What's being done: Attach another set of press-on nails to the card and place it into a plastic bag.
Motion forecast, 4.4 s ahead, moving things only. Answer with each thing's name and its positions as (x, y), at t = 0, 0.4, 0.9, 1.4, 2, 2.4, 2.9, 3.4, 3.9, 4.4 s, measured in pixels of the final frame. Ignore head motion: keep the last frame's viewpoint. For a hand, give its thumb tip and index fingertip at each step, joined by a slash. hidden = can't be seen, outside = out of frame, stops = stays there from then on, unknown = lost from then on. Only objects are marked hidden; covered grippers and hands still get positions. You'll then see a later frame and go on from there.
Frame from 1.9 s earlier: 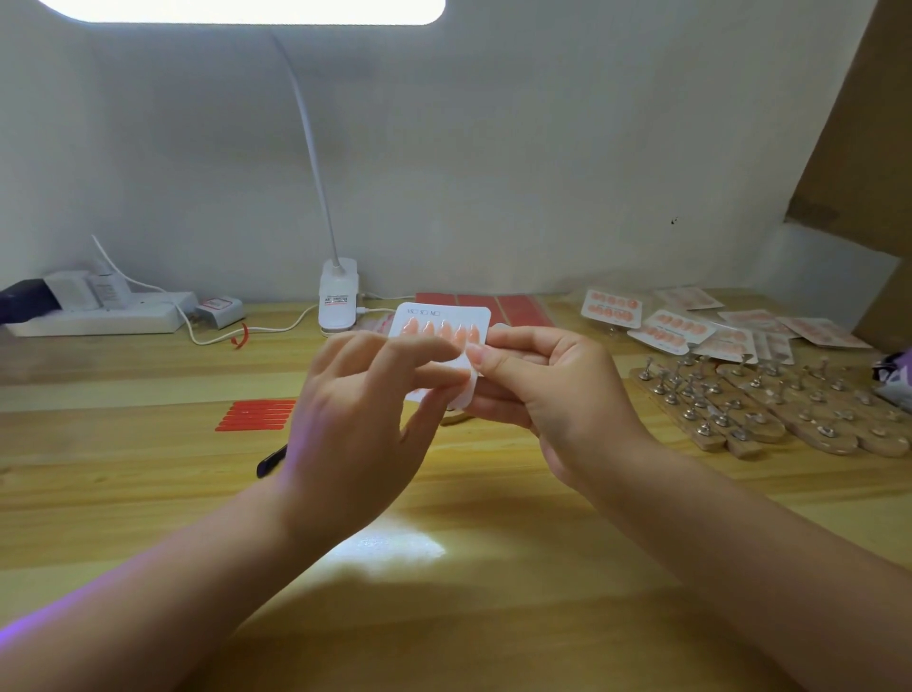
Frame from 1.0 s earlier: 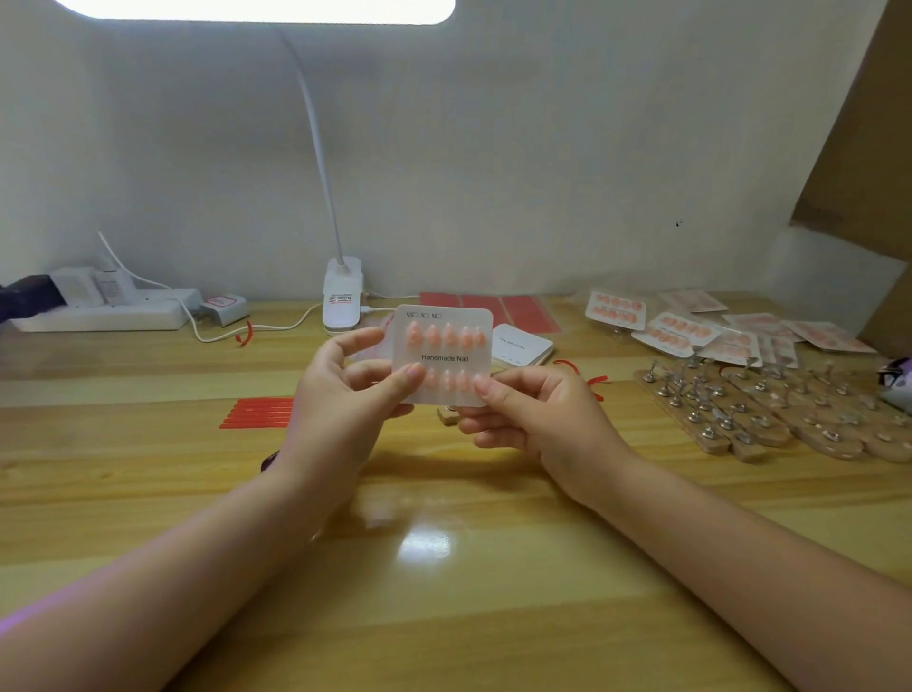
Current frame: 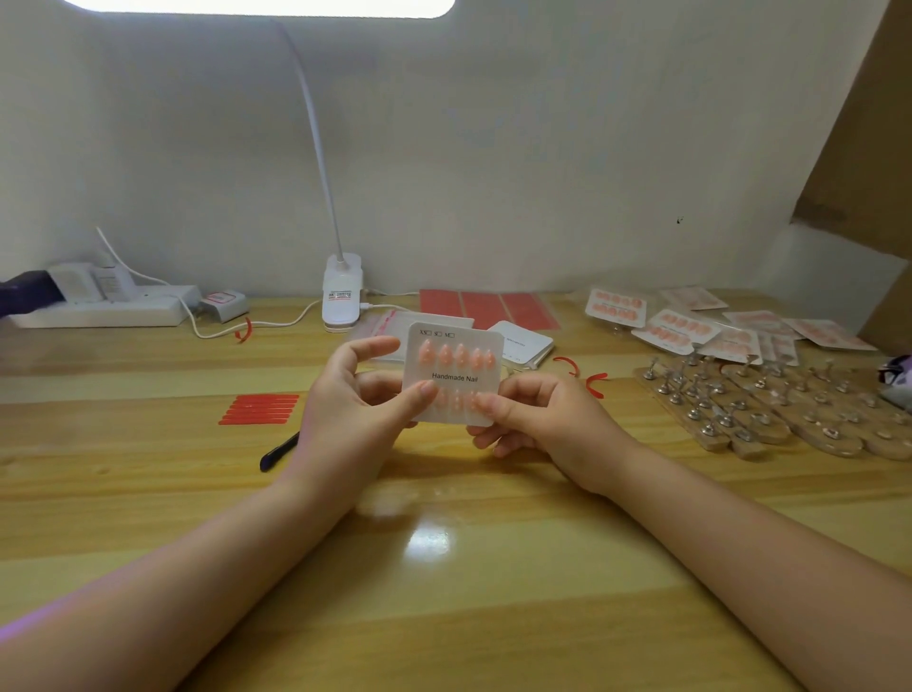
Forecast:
white card of pink press-on nails: (452, 375) (447, 371) (449, 379) (446, 381) (444, 386) (461, 397) (457, 391) (486, 374) (480, 382) (477, 386)
left hand: (435, 386)/(400, 339) (430, 380)/(393, 338) (438, 389)/(405, 349) (447, 401)/(418, 349) (448, 406)/(416, 355) (460, 417)/(430, 359) (446, 405)/(425, 357) (380, 347)/(385, 345) (420, 362)/(400, 337) (410, 270)/(412, 305)
right hand: (475, 401)/(473, 411) (486, 385)/(462, 405) (482, 399)/(480, 414) (468, 401)/(468, 415) (456, 409)/(464, 416) (460, 426)/(455, 414) (470, 388)/(457, 382) (502, 373)/(485, 378) (497, 382)/(478, 383) (493, 389)/(476, 387)

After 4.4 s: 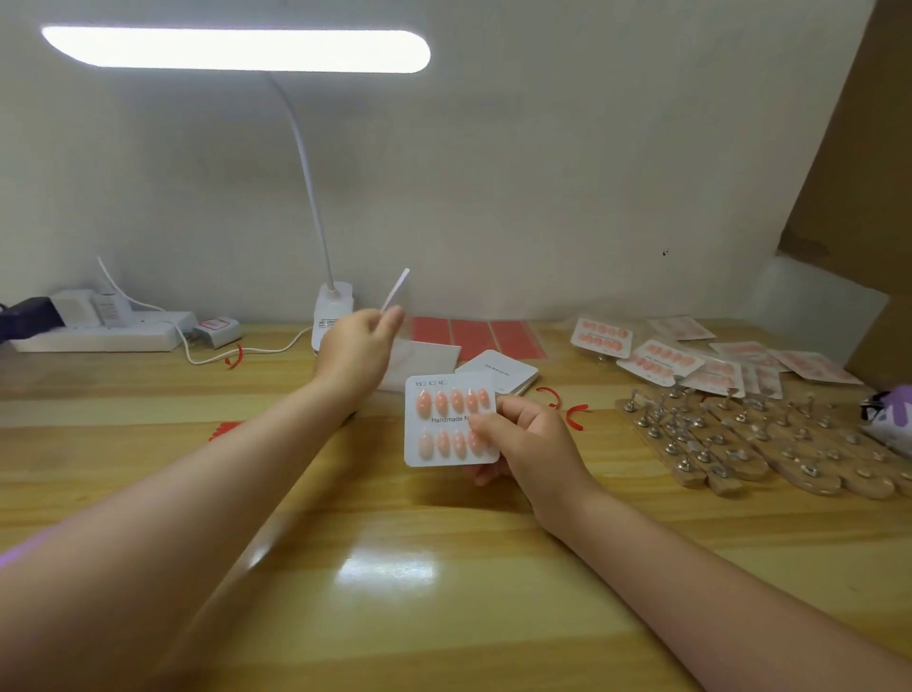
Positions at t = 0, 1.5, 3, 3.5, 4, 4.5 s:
white card of pink press-on nails: (450, 419) (405, 501) (405, 501) (405, 501) (403, 448) (391, 347)
clear plastic bag: (392, 295) (435, 388) (452, 371) (492, 367) (495, 373) (489, 390)
left hand: (395, 302)/(397, 334) (413, 380)/(420, 367) (423, 373)/(419, 363) (427, 546)/(433, 463) (416, 435)/(394, 446) (363, 343)/(379, 354)
right hand: (469, 421)/(452, 419) (453, 389)/(465, 394) (472, 367)/(466, 374) (504, 364)/(506, 372) (509, 369)/(508, 376) (502, 379)/(499, 381)

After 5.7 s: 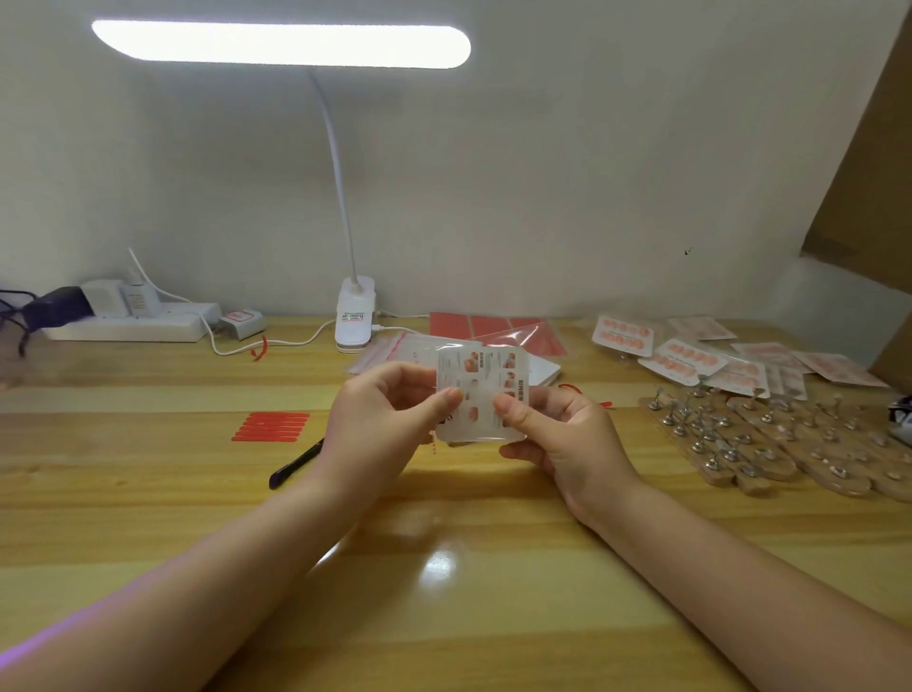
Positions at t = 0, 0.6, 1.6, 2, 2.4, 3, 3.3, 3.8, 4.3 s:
white card of pink press-on nails: (482, 392) (498, 389) (457, 483) (453, 497) (452, 503) (453, 510) (450, 488) (501, 469) (482, 497)
clear plastic bag: (487, 388) (489, 389) (457, 477) (453, 492) (452, 499) (454, 506) (447, 488) (497, 465) (478, 492)
left hand: (462, 392)/(449, 378) (467, 395)/(458, 380) (467, 377)/(474, 367) (467, 380)/(467, 380) (458, 391)/(459, 380) (450, 379)/(451, 387) (375, 323)/(391, 340) (422, 398)/(428, 385) (414, 323)/(413, 328)
right hand: (502, 400)/(493, 386) (488, 406)/(485, 390) (477, 401)/(472, 398) (470, 404)/(456, 398) (465, 409)/(451, 398) (460, 413)/(448, 400) (476, 410)/(469, 397) (506, 388)/(503, 377) (488, 418)/(486, 408)

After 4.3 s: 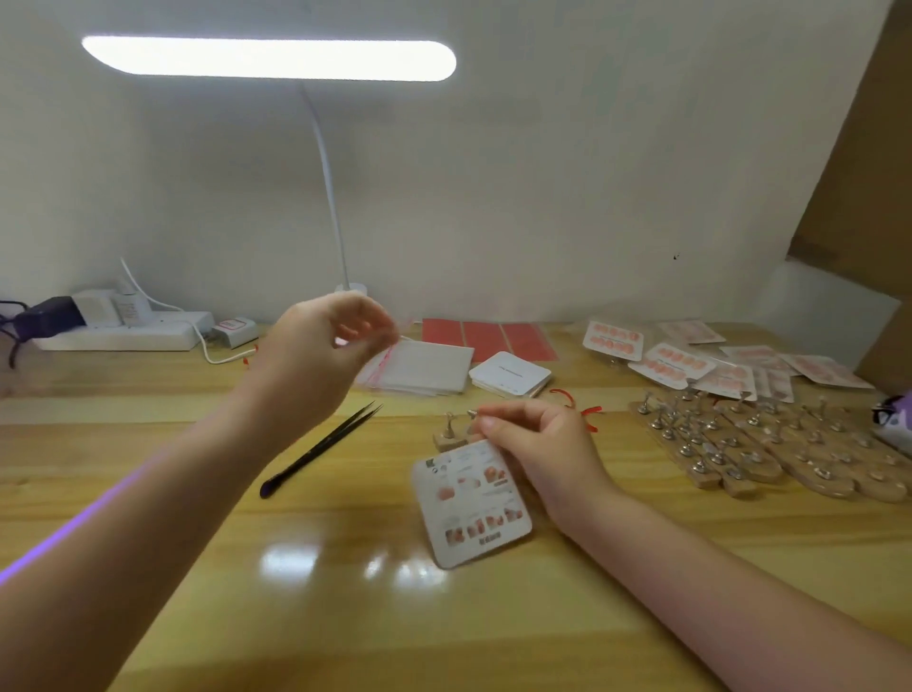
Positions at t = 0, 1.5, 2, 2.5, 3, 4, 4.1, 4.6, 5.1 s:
white card of pink press-on nails: (472, 504) (506, 521) (487, 518) (477, 528) (466, 488) (437, 479) stops
clear plastic bag: (469, 498) (503, 523) (484, 519) (475, 529) (464, 482) (437, 477) stops
left hand: (403, 331)/(402, 337) (601, 388)/(591, 389) (625, 368)/(606, 362) (621, 342)/(583, 364) (433, 353)/(404, 321) (409, 416)/(412, 428) (409, 414)/(410, 422) (404, 414)/(407, 425) (386, 419)/(406, 404)
right hand: (478, 424)/(476, 414) (531, 398)/(507, 366) (515, 424)/(497, 415) (513, 433)/(496, 446) (482, 416)/(480, 404) (478, 414)/(477, 418) (478, 413)/(479, 420) (478, 419)/(480, 417) (486, 427)/(480, 417)

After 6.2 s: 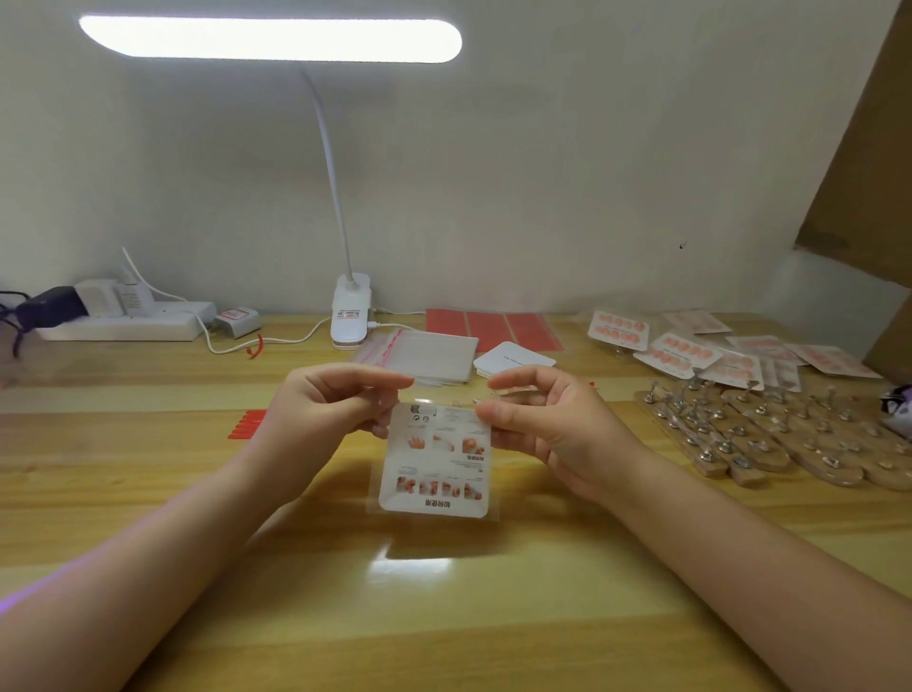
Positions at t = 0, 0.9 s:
left hand: (381, 393)/(408, 383) (434, 423)/(436, 394)
right hand: (482, 416)/(485, 391) (452, 416)/(478, 366)

